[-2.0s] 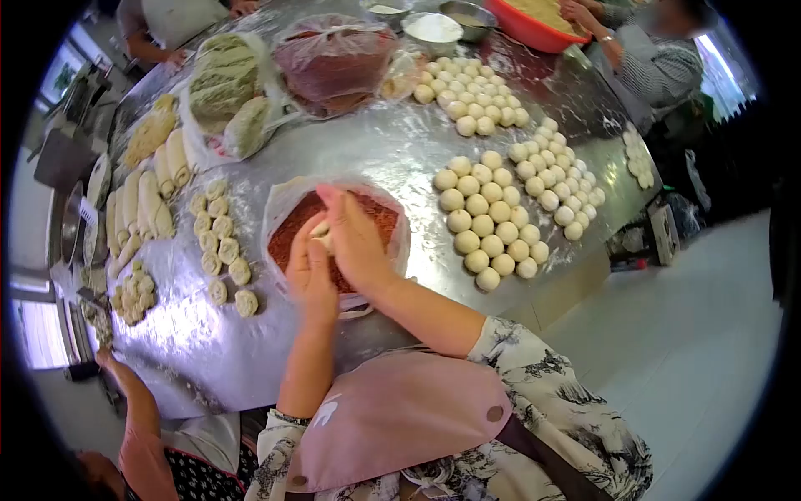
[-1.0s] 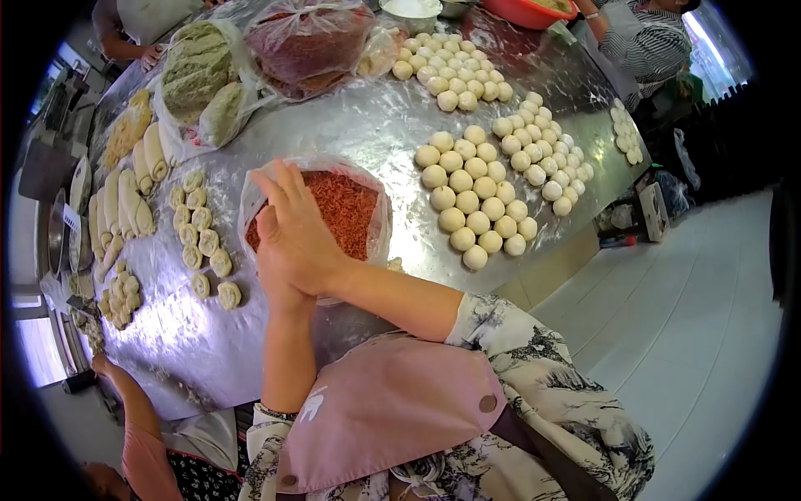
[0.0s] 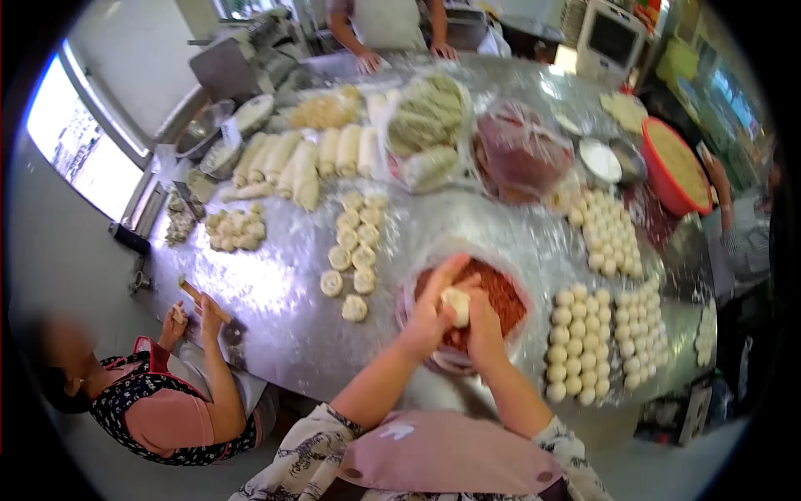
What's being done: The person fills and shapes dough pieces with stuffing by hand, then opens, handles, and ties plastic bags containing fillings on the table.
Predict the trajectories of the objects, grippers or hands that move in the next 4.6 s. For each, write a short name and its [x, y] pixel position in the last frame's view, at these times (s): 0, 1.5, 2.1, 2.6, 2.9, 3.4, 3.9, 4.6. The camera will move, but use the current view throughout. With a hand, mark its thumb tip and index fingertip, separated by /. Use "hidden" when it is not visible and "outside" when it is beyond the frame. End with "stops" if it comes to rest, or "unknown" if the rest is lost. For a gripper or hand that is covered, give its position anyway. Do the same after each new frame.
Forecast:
pale stuffed dough piece: [456, 306] [450, 352] [440, 333] [453, 331] [463, 330] [490, 343] [508, 346] [562, 295]
left hand: [452, 287]/[469, 267] [445, 292]/[448, 334] [423, 279]/[431, 317] [427, 273]/[435, 313] [416, 282]/[441, 316] [452, 306]/[474, 328] [466, 304]/[480, 331] [429, 304]/[446, 300]
right hand: [478, 295]/[452, 300] [503, 383]/[510, 369] [484, 386]/[495, 371] [496, 376]/[509, 353] [449, 350]/[476, 333] [469, 339]/[467, 326] [479, 336]/[470, 327] [553, 305]/[554, 295]

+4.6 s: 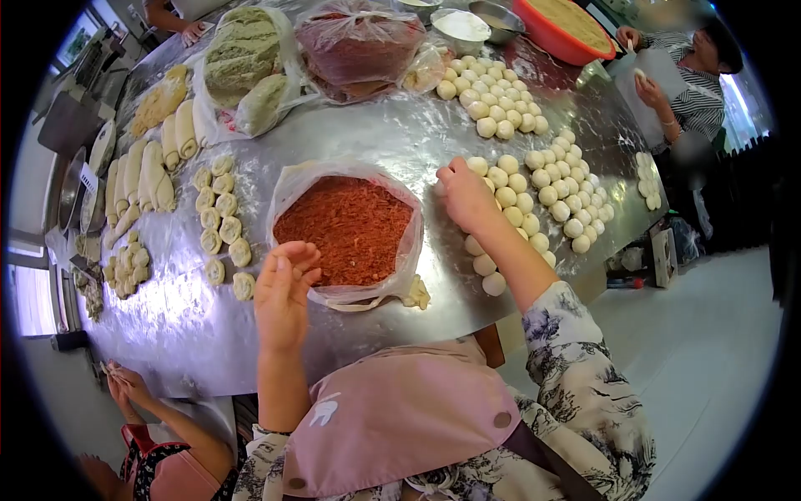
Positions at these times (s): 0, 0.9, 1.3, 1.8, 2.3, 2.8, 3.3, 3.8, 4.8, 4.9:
pale stuffed dough piece: [447, 179] [431, 195] stops
pale stuffed dough piece: [243, 286] [243, 286] [243, 286] [243, 286] [243, 286] [248, 284] [276, 252] [299, 250] [298, 245] [291, 237]
open plastic bag of red-orange filling: [345, 233] [342, 234] [311, 246] [317, 238] [309, 239] stops
left hand: [278, 259]/[298, 244] [286, 265]/[269, 261] [252, 250]/[266, 238] [251, 256]/[265, 238] [238, 300]/[223, 302] [254, 282]/[242, 284] [266, 240]/[277, 226] [280, 234]/[292, 226] [295, 228]/[307, 215] [296, 228]/[302, 217]
right hand: [448, 193]/[444, 181] [414, 194]/[409, 201] [346, 242]/[349, 222] [380, 219]/[376, 216] [381, 216]/[385, 198] [311, 254]/[318, 219] [331, 263]/[331, 255] [308, 236]/[311, 226] [304, 239]/[301, 225] [307, 233]/[305, 222]

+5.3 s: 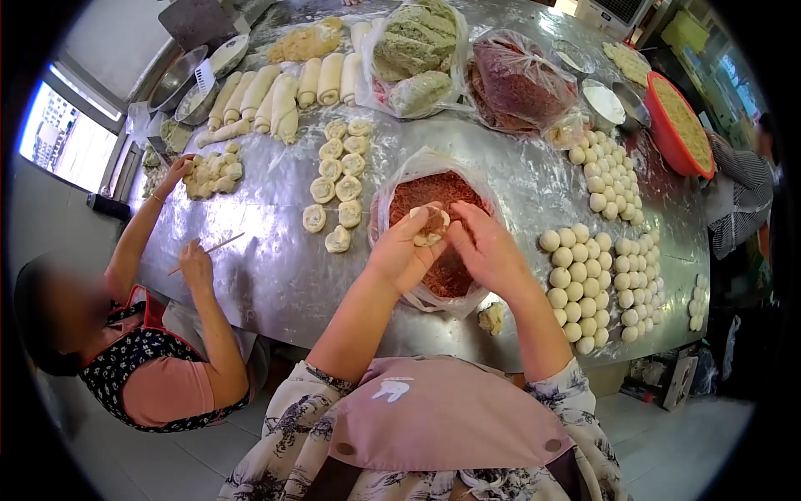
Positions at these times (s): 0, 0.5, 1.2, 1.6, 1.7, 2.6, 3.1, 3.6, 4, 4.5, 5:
pale stuffed dough piece: [429, 227] [442, 233] [452, 231] [457, 230] [453, 237] [447, 236] [442, 235] [428, 247] [428, 245] [449, 275] [465, 299]
left hand: [418, 208]/[437, 202] [443, 222]/[461, 217] [444, 229]/[462, 215] [452, 229]/[462, 206] [445, 227]/[463, 219] [441, 212]/[460, 208] [389, 204]/[428, 180] [438, 232]/[462, 224] [454, 239]/[462, 226] [462, 270]/[465, 247] [483, 305]/[475, 309]
right hand: [452, 233]/[459, 204] [426, 261]/[447, 215] [439, 234]/[441, 220] [490, 204]/[466, 185] [477, 215]/[454, 197] [448, 221]/[454, 179] [459, 229]/[441, 228] [455, 235]/[429, 247] [453, 236]/[433, 252] [450, 266]/[451, 251] [546, 255]/[548, 254]

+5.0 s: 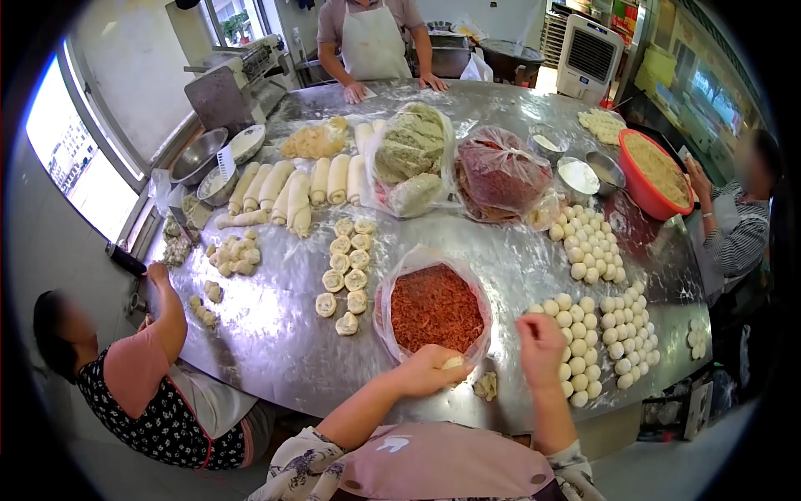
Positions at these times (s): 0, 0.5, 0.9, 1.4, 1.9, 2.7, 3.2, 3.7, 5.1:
pale stuffed dough piece: [453, 364] [430, 354] [412, 345] [440, 330] [439, 335] [531, 337] [530, 329] stops
pale stuffed dough piece: [347, 324] [347, 324] [347, 324] [347, 324] [347, 324] [347, 324] [347, 324] hidden [432, 316]
left hand: [469, 369]/[464, 373] [410, 299]/[420, 338] [386, 292]/[398, 331] [399, 307]/[444, 307] [443, 319]/[463, 317] [416, 309]/[430, 299] [416, 320]/[427, 313] [350, 323]/[362, 317] [429, 304]/[442, 304]
right hand: [521, 323]/[523, 322] [467, 398]/[465, 393] [514, 374]/[518, 367] [457, 320]/[442, 316] [460, 322]/[434, 323] [524, 343]/[540, 326] [529, 339]/[534, 322] [535, 334]/[537, 333] [442, 343]/[446, 331]

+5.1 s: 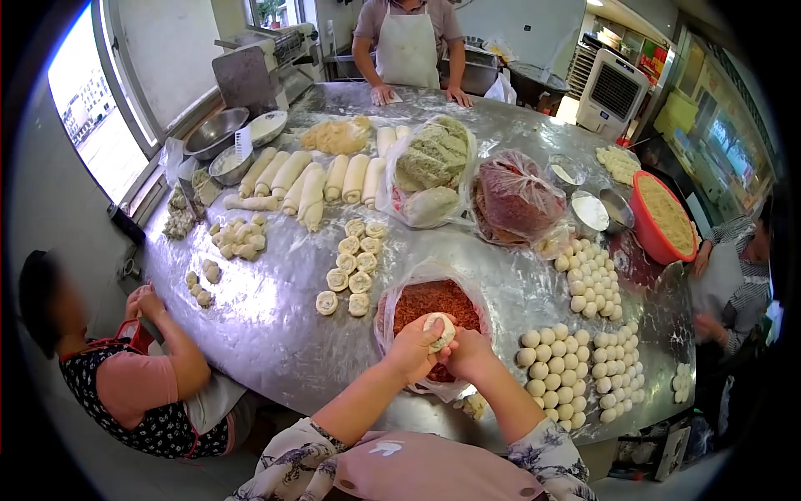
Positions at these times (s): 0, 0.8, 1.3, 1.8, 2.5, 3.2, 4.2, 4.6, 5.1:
pale stuffed dough piece: [438, 331] [430, 331] [435, 335] [426, 322] [447, 338] [462, 322] hidden hidden [428, 330]
left hand: [438, 319]/[449, 320] [424, 310]/[435, 306] [428, 308]/[447, 306] [426, 312]/[433, 307] [449, 318]/[467, 314] [457, 324]/[463, 304] [451, 315]/[465, 305] [400, 288]/[423, 314] [433, 312]/[441, 308]
right hand: [441, 357]/[447, 347] [456, 320]/[461, 316] [444, 330]/[442, 315] [447, 327]/[455, 302] [454, 320]/[451, 317] [493, 299]/[470, 291] [466, 299]/[477, 274] [440, 319]/[443, 297] [448, 325]/[427, 317]

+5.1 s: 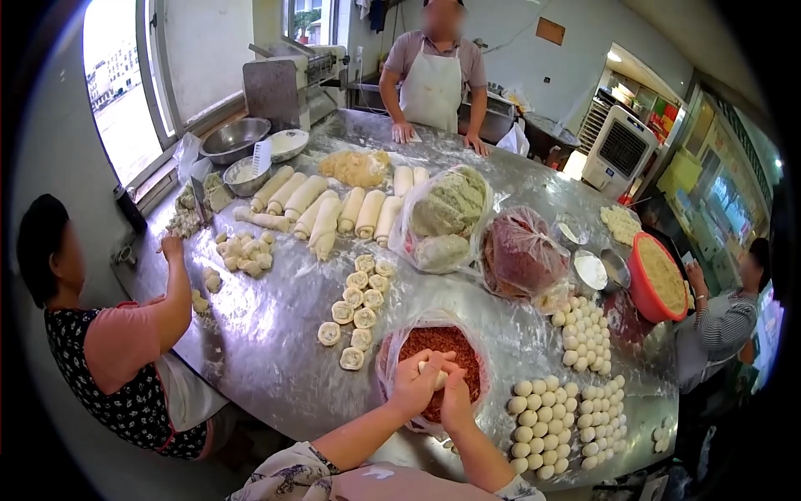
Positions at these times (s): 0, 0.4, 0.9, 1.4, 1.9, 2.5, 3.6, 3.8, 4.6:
pale stuffed dough piece: [434, 373] [425, 373] [425, 373] [442, 383] [445, 393] [448, 406] [423, 396] [445, 394] [467, 392]
left hand: [442, 358]/[447, 353] [441, 361]/[454, 371] [440, 364]/[452, 369] [452, 383]/[450, 385] [451, 405]/[459, 403] [450, 372]/[451, 395] [410, 346]/[411, 382] [421, 348]/[431, 385] [456, 383]/[477, 360]
right hand: [455, 370]/[433, 360] [457, 373]/[433, 369] [446, 377]/[435, 364] [463, 381]/[467, 373] [450, 399]/[451, 390] [468, 452]/[470, 445] [516, 430]/[521, 422] [460, 414]/[485, 380] [475, 390]/[452, 384]

